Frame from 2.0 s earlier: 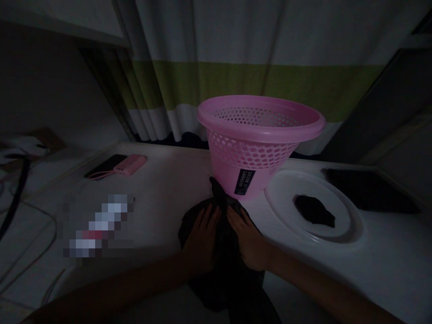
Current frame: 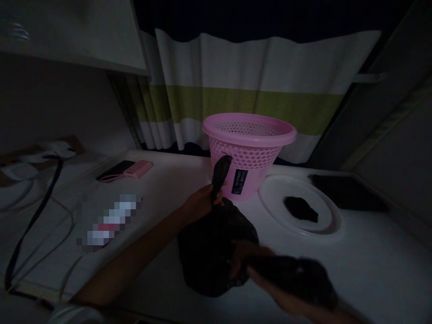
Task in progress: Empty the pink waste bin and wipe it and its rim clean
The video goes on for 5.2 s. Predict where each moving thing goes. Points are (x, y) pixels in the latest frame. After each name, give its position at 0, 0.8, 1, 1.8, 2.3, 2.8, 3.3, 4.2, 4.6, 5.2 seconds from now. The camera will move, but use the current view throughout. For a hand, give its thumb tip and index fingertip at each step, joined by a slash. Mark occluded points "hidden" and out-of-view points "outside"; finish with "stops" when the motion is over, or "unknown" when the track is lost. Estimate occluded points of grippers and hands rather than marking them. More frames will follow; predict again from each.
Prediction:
black plastic garbage bag: (217, 248) (224, 250) (224, 250) (221, 241) (223, 240) (228, 240) (229, 242) (231, 249) (231, 252) (227, 239)
left hand: (219, 189)/(226, 187) (252, 205)/(242, 213) (249, 207)/(237, 216) (246, 205)/(243, 191) (243, 195)/(240, 201) (228, 177)/(240, 196) (239, 188)/(238, 192) (243, 216)/(241, 211) (236, 209)/(238, 213) (236, 192)/(238, 193)
right hand: (244, 249)/(237, 263) (262, 221)/(249, 221) (252, 216)/(240, 213) (234, 215)/(231, 208) (240, 207)/(238, 209) (243, 192)/(241, 191) (237, 204)/(239, 191) (247, 189)/(244, 197) (244, 190)/(242, 189) (242, 210)/(241, 199)

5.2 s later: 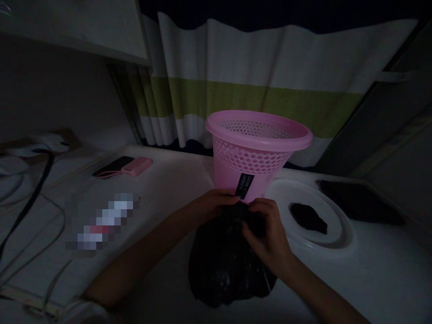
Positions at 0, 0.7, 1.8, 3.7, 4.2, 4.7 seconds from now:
black plastic garbage bag: (229, 257) (229, 260) (225, 257) (164, 162) (169, 144) (169, 144)
left hand: (241, 202)/(244, 202) (238, 203)/(243, 205) (227, 201)/(222, 206) (170, 179)/(171, 170) (196, 141)/(194, 131) (228, 112)/(211, 105)
right hand: (248, 222)/(247, 211) (250, 225)/(238, 217) (251, 292)/(253, 299) unknown

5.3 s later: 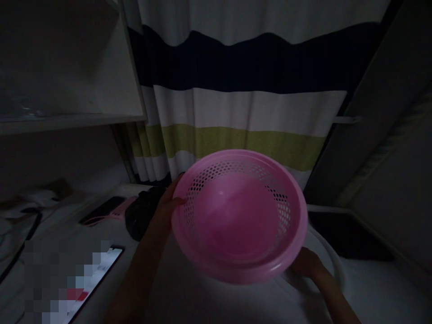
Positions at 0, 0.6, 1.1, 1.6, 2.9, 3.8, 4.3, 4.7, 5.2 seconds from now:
pink perforated waste bin: (238, 216) (229, 227) (228, 223) (233, 223) (235, 221) (230, 222) stops
small black cloth: hidden hidden (338, 237) (269, 270) (202, 289) (241, 234) (286, 232) (279, 231) (240, 232)
left hand: (187, 197)/(185, 175) (178, 204)/(174, 174) (202, 213)/(202, 187) (214, 228)/(224, 204) (210, 222)/(221, 206) (209, 226)/(221, 207) (207, 232)/(223, 209) stops

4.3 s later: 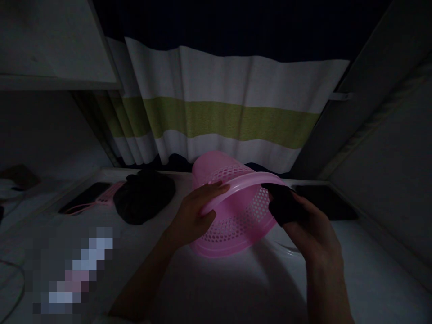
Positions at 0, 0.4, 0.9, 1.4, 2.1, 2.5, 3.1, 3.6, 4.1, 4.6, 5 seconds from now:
pink perforated waste bin: (231, 200) (232, 201) (231, 203) (232, 203) (235, 204) (237, 202) (237, 201) (241, 201) (240, 203) (239, 206) (238, 206)
small black cloth: (285, 204) (279, 204) (245, 209) (263, 195) (290, 205) (261, 239) (213, 258) (203, 254) (218, 225) (241, 209) (225, 212)
left hand: (211, 211)/(229, 188) (210, 210)/(229, 187) (209, 210)/(227, 187) (209, 209)/(227, 187) (214, 210)/(228, 187) (215, 211)/(228, 188) (220, 208)/(227, 187) (221, 216)/(228, 184) (213, 203)/(228, 183) (221, 207)/(230, 183) (214, 207)/(228, 186)
right hand: (289, 195)/(283, 186) (283, 194)/(279, 187) (245, 200)/(241, 192) (256, 216)/(238, 207) (282, 218)/(265, 204) (265, 250)/(248, 235) (226, 289)/(205, 250) (211, 271)/(200, 235) (219, 241)/(223, 211) (240, 221)/(249, 197) (222, 228)/(210, 220)

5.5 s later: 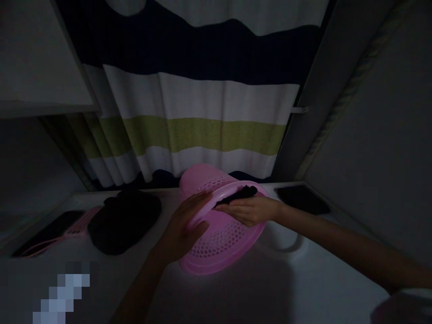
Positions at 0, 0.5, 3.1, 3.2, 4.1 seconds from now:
pink perforated waste bin: (217, 217) (217, 216) (208, 218) (208, 217) (208, 221)
small black cloth: (238, 195) (264, 192) (181, 223) (198, 216) (222, 207)
left hand: (206, 222)/(212, 196) (197, 223)/(212, 196) (166, 240)/(162, 223) (167, 242)/(160, 221) (171, 246)/(165, 224)
right hand: (236, 214)/(217, 213) (262, 207)/(245, 199) (172, 232)/(190, 198) (190, 220)/(203, 192) (217, 225)/(199, 217)

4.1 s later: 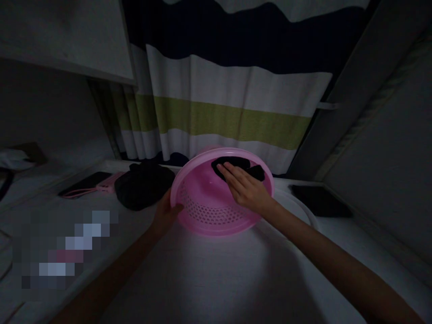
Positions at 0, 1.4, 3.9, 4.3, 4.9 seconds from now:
small black cloth: (238, 168) (219, 237) (211, 177) (207, 174) (197, 175)
left hand: (185, 202)/(181, 185) (195, 213)/(185, 187) (188, 204)/(188, 191) stops
right hand: (231, 186)/(215, 173) (232, 250)/(213, 234) (210, 175)/(215, 169) (211, 175)/(206, 160) (191, 173)/(191, 172)

